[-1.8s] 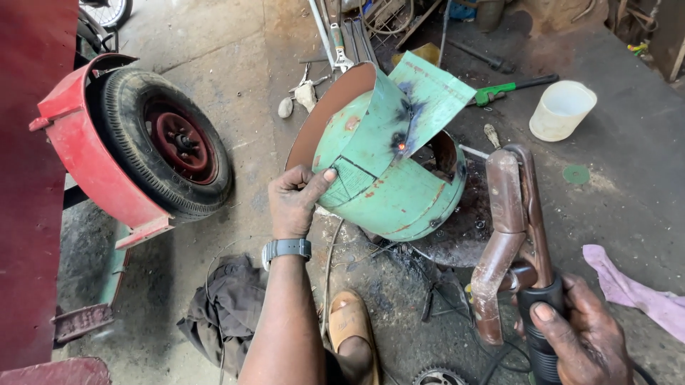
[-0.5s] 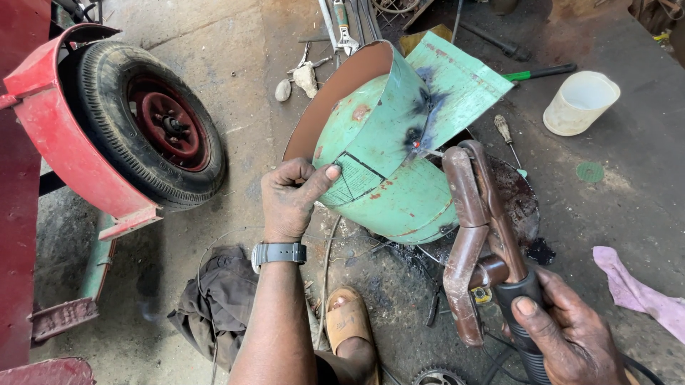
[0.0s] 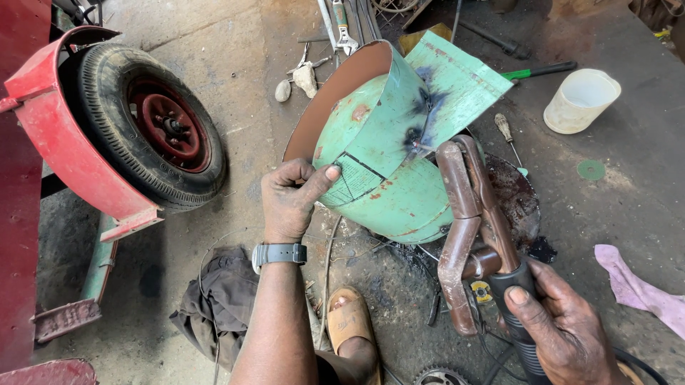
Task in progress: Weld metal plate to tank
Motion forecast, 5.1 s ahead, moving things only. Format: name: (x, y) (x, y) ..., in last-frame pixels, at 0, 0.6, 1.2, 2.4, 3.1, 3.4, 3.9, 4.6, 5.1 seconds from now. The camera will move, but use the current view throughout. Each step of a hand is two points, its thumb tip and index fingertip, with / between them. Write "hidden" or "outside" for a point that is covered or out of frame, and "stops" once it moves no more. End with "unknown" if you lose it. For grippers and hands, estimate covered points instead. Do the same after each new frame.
green metal tank with attached plate: (380, 153) (379, 153) (380, 154) (421, 170) (397, 168) (354, 172) (354, 182) (382, 166) (375, 161)
brown electrode holder with black handle: (488, 244) (484, 242) (481, 246) (639, 267) (603, 266) (586, 261) (570, 256) (536, 257) (486, 235)
left hand: (335, 170)/(304, 197) (335, 169)/(305, 197) (337, 169)/(305, 197) (393, 183)/(361, 215) (334, 164)/(331, 180) (270, 151)/(276, 182) (284, 159)/(292, 185) (328, 174)/(318, 211) (327, 162)/(316, 197)
right hand: (517, 292)/(503, 258) (512, 291)/(497, 257) (510, 296)/(499, 262) (657, 333)/(630, 287) (622, 322)/(599, 287) (605, 313)/(587, 292) (590, 305)/(575, 274) (556, 308)/(533, 276) (509, 275)/(489, 249)

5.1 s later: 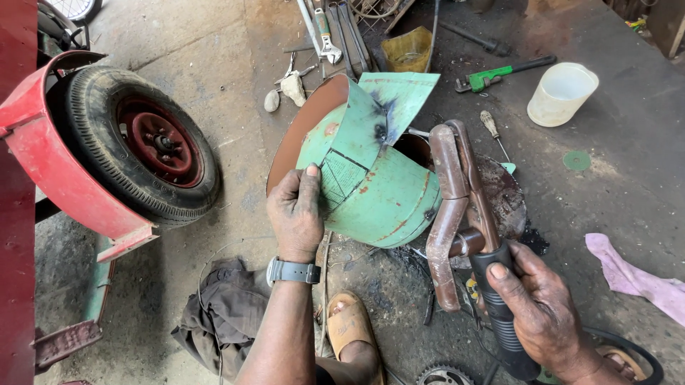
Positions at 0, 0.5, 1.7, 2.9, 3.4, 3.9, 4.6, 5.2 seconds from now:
brown electrode holder with black handle: (471, 231) (450, 229) hidden (447, 228) (447, 225) (446, 222) (441, 223) (453, 213)
right hand: (495, 268)/(476, 244) (471, 260)/(456, 244) (462, 244)/(447, 235) (461, 254)/(445, 238) (460, 249)/(449, 247) (463, 250)/(451, 246) (456, 249)/(446, 249) (470, 245)/(455, 242)

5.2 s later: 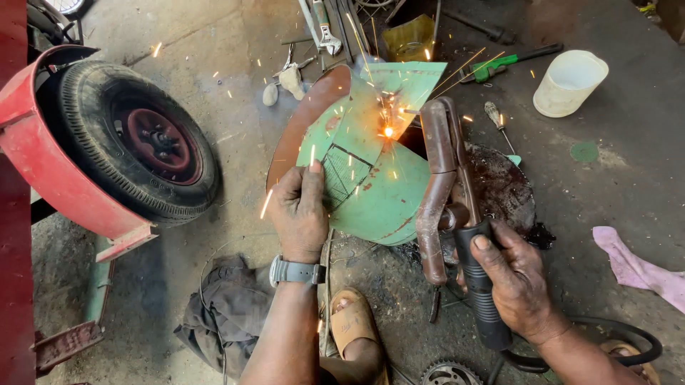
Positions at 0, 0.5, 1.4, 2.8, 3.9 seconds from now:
brown electrode holder with black handle: (460, 209) (448, 215) (443, 219) (445, 218) hidden
right hand: (478, 242)/(461, 239) (466, 244)/(452, 237) (462, 245)/(446, 238) stops

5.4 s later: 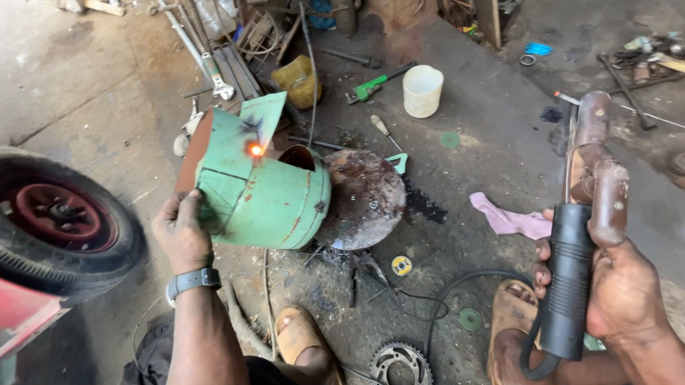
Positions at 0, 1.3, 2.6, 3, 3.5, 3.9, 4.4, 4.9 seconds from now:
green metal tank with attached plate: (257, 182) (244, 180) (275, 163) (273, 165) (272, 170) (260, 177) (222, 213) (259, 239)
brown electrode holder with black handle: (583, 209) (373, 237) (473, 195) (490, 191) (495, 195) (481, 192) (468, 190) (474, 196)
left hand: (195, 194)/(202, 211) (208, 199)/(209, 201) (302, 178)/(294, 141) (283, 188)/(290, 159) (285, 199)/(273, 206) (227, 192)/(226, 201) (159, 214)/(165, 227) (192, 226)/(202, 239)
right hand: (597, 223)/(544, 217) (390, 259)/(382, 249) (482, 221)/(470, 217) (495, 216)/(476, 204) (499, 219)/(489, 214) (487, 213)/(476, 211) (475, 212)/(468, 211) (481, 218)/(473, 211)

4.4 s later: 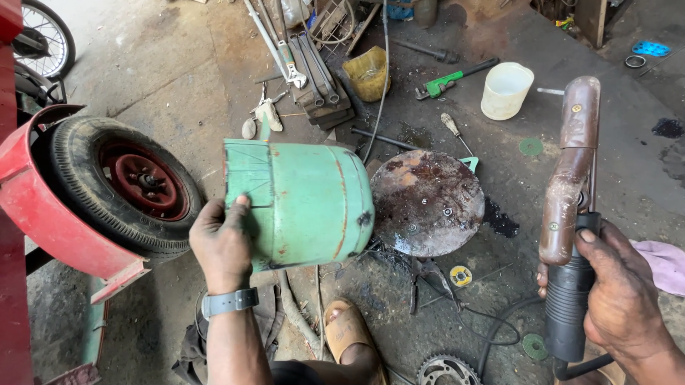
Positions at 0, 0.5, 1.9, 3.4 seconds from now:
green metal tank with attached plate: (299, 203) (329, 232) (318, 214) hidden
brown electrode holder with black handle: (572, 211) (580, 218) (399, 246) hidden
left hand: (243, 197)/(247, 211) (269, 212)/(276, 226) (282, 223)/(277, 251) (279, 228)/(276, 252)
right hand: (579, 237)/(568, 234) (587, 244)/(575, 235) (414, 265)/(404, 252) (398, 264)/(389, 246)

